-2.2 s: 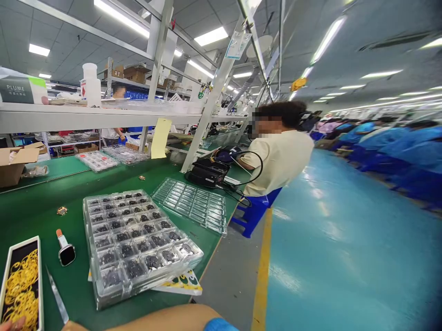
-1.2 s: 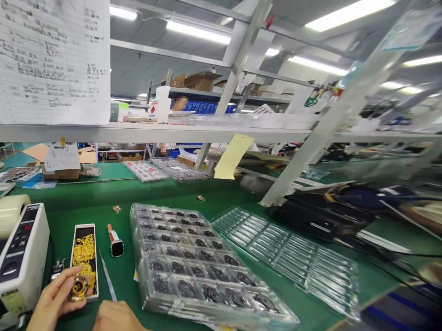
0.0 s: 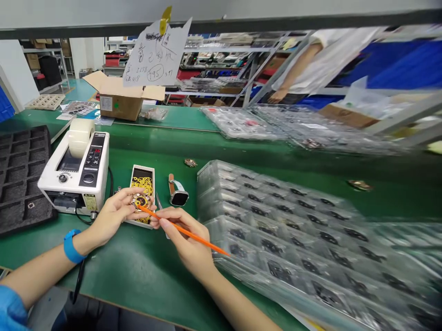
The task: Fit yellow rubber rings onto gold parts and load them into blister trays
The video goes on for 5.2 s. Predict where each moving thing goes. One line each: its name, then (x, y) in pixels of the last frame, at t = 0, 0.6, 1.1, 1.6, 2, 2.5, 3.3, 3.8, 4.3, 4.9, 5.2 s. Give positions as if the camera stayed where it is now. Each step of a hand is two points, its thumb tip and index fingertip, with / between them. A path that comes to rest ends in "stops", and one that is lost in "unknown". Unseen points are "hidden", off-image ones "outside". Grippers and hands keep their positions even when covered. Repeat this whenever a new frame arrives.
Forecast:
orange plastic stick: (183, 231) (188, 243) (176, 237) (185, 237) (201, 240) (159, 237) (178, 225) (157, 226) (351, 208) (314, 213) (303, 188)
gold watch case: (141, 201) (139, 201) (143, 207) (140, 210) (138, 215) (140, 214) (138, 205) (130, 205) (136, 208) stops
left hand: (139, 206)/(145, 191) (140, 203)/(144, 191) (145, 209)/(147, 196) (147, 215)/(146, 198) (150, 218)/(146, 208) (146, 218)/(145, 206) (137, 213)/(142, 197) (142, 206)/(136, 201) (143, 201)/(139, 202) (138, 198)/(137, 197) (139, 201)/(138, 190)
right hand: (161, 219)/(156, 221) (164, 223)/(154, 221) (158, 221)/(149, 217) (166, 219)/(157, 216) (187, 223)/(169, 210) (152, 220)/(147, 219) (152, 217)/(155, 226) (156, 223)/(149, 220) (335, 211)/(316, 210) (319, 217)/(320, 221) (293, 189)/(277, 191)

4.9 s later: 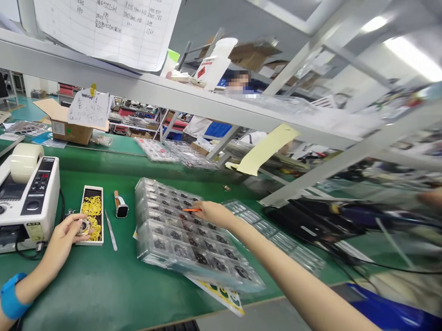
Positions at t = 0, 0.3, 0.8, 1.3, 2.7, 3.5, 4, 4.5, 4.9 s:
orange plastic stick: (192, 211) (181, 196) (118, 216) (114, 219) (102, 228) (108, 244) (107, 242) (105, 244) (113, 240)
gold watch case: (83, 226) (86, 226) (89, 225) (92, 226) (90, 230) (89, 234) (89, 231) (87, 234) (89, 237)
dark round watch part: hidden hidden (97, 219) (93, 226) (91, 229) (89, 233) (89, 230) (87, 232) (89, 235)
left hand: (86, 218)/(87, 217) (87, 221)/(88, 211) (93, 228)/(94, 212) (94, 231)/(98, 215) (91, 232)/(95, 229) (94, 234)/(89, 232) (92, 236)/(97, 226) (91, 237)/(97, 227) (91, 233)/(86, 233)
right hand: (194, 213)/(195, 215) (177, 197)/(172, 199) (101, 217)/(101, 221) (97, 225)/(99, 229) (94, 230)/(97, 237) (95, 236)/(87, 233) (95, 234)/(89, 233) (94, 233)/(91, 235) (99, 228)/(99, 226)

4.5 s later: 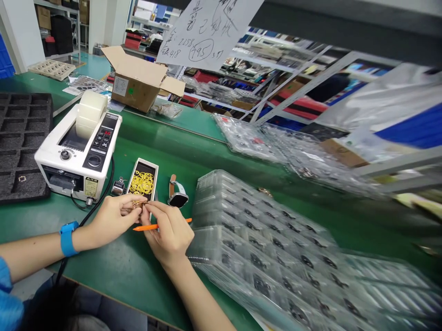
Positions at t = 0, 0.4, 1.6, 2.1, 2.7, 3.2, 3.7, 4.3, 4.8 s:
orange plastic stick: (160, 225) (173, 226) hidden hidden (169, 221) (172, 220) (175, 218) (184, 209) (181, 210)
gold watch case: (137, 205) (139, 209) hidden hidden (132, 191) (155, 187) (143, 190) (146, 194) (144, 198)
dark round watch part: (138, 203) (140, 207) hidden hidden hidden hidden (149, 192) (159, 197) (154, 200)
piece of clear tape: hidden hidden hidden hidden hidden hidden (55, 184) (155, 195) (152, 199)
left hand: (141, 209)/(149, 201) (143, 206)/(136, 203) unknown
right hand: (146, 207)/(143, 208) (155, 204)/(156, 203) (125, 194)/(128, 195) unknown

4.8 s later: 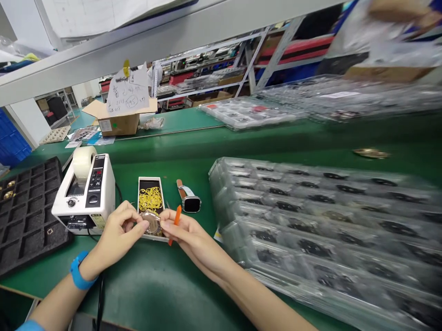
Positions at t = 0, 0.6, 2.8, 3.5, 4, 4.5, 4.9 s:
orange plastic stick: (175, 225) (173, 225) (192, 156) hidden hidden (178, 249) (204, 237)
gold watch case: (151, 222) (150, 223) hidden (196, 167) stops
gold watch case: outside outside outside outside (10, 206) (47, 214) (139, 210)
left hand: (146, 221)/(142, 231) (142, 220)/(138, 229) (150, 235)/(158, 226) (28, 213)/(37, 208) (14, 201)/(10, 204) (44, 211)/(44, 195) (138, 205)/(138, 198)
right hand: (159, 219)/(163, 228) (157, 220)/(162, 229) (169, 153)/(171, 147) unknown

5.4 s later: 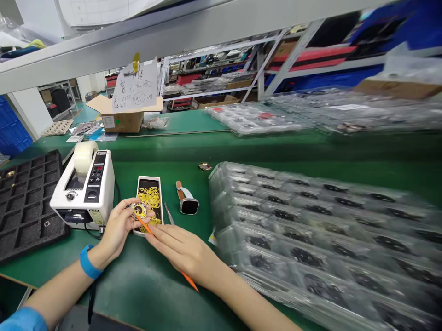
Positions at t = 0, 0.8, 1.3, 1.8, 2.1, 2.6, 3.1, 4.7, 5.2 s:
orange plastic stick: (168, 254) (176, 248) (208, 239) (172, 254) (170, 240) (191, 232) (176, 258) hidden hidden
gold watch case: (139, 211) (146, 216) (149, 221) (150, 225) (154, 226) (139, 211) (138, 212) hidden hidden
left hand: (137, 207)/(139, 200) (151, 215)/(150, 207) (158, 223)/(154, 212) (156, 227)/(151, 218) (157, 240)/(159, 218) (142, 221)/(142, 203) (142, 215)/(136, 201) unknown
right hand: (159, 245)/(144, 240) (165, 235)/(148, 228) (187, 222)/(173, 220) (163, 231)/(157, 230) (163, 226)/(159, 226) (166, 224)/(169, 233) (181, 239)/(171, 231) unknown

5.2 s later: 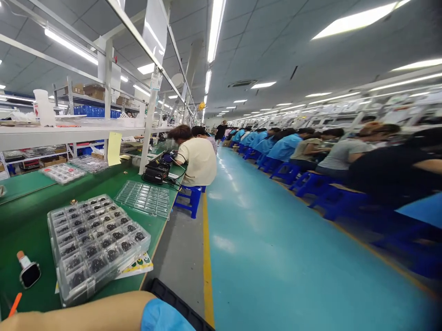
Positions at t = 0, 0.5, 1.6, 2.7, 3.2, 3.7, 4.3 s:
orange plastic stick: hidden (16, 310) (17, 317) outside (7, 330) outside outside

